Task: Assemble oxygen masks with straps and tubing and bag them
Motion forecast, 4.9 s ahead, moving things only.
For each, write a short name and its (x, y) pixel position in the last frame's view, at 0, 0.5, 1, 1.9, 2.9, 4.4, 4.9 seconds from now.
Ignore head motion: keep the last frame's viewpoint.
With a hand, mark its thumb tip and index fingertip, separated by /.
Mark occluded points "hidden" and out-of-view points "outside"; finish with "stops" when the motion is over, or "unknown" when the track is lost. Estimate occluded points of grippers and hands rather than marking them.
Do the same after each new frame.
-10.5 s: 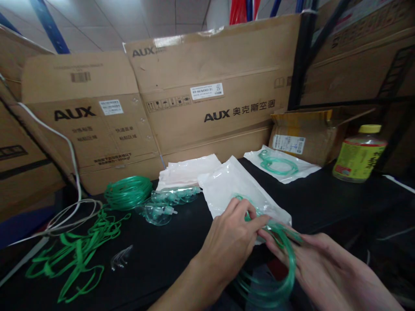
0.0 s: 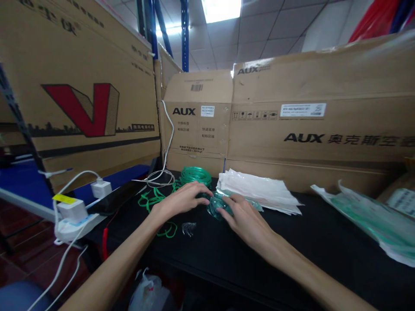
clear green oxygen mask: (219, 205) (219, 205) (226, 199) (265, 240) (258, 257) (266, 281) (269, 284)
metal nose clip: hidden hidden hidden hidden (190, 223) (244, 259) (244, 259)
left hand: (209, 203)/(213, 197) (209, 203)/(211, 199) (215, 209)/(214, 195) (194, 236)/(197, 220) (196, 234)/(197, 224) (246, 272)/(252, 255) (250, 276)/(253, 258)
right hand: (221, 209)/(220, 203) (220, 211)/(219, 207) (230, 202)/(233, 195) (266, 244)/(262, 233) (259, 261)/(249, 246) (260, 280)/(249, 270) (262, 280)/(252, 276)

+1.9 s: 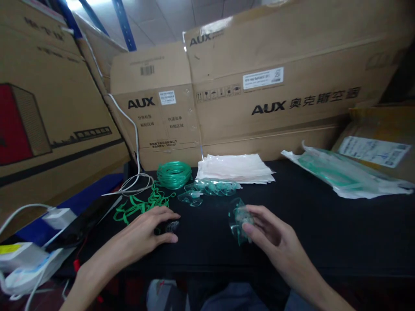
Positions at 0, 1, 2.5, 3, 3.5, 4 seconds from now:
clear green oxygen mask: (240, 222) (235, 240) (244, 260) (247, 262) (248, 266) (244, 260)
metal nose clip: hidden (171, 225) (224, 246) (225, 245) (226, 251) (225, 246)
left hand: (177, 236)/(180, 219) (179, 234)/(180, 223) (227, 257)/(231, 239) (231, 259)/(233, 240) (233, 265)/(234, 244) (229, 256)/(235, 238)
right hand: (241, 226)/(238, 215) (235, 245)/(228, 231) (237, 263)/(229, 254) (237, 263)/(232, 260) (238, 265)/(233, 264) (236, 256)/(232, 256)

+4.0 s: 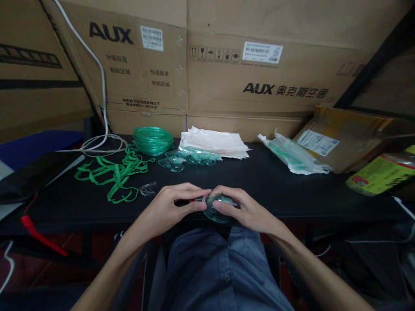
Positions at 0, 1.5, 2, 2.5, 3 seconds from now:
clear green oxygen mask: (219, 207) (217, 198) (226, 204) (227, 204) (224, 201)
metal nose clip: (204, 200) (208, 193) (215, 196) stops
left hand: (207, 206)/(213, 193) (207, 198)/(211, 190) (214, 198)/(219, 190) stops
right hand: (214, 204)/(209, 206) (214, 205)/(208, 199) (222, 201)/(219, 204) (223, 203)/(221, 207) (222, 205)/(218, 203)

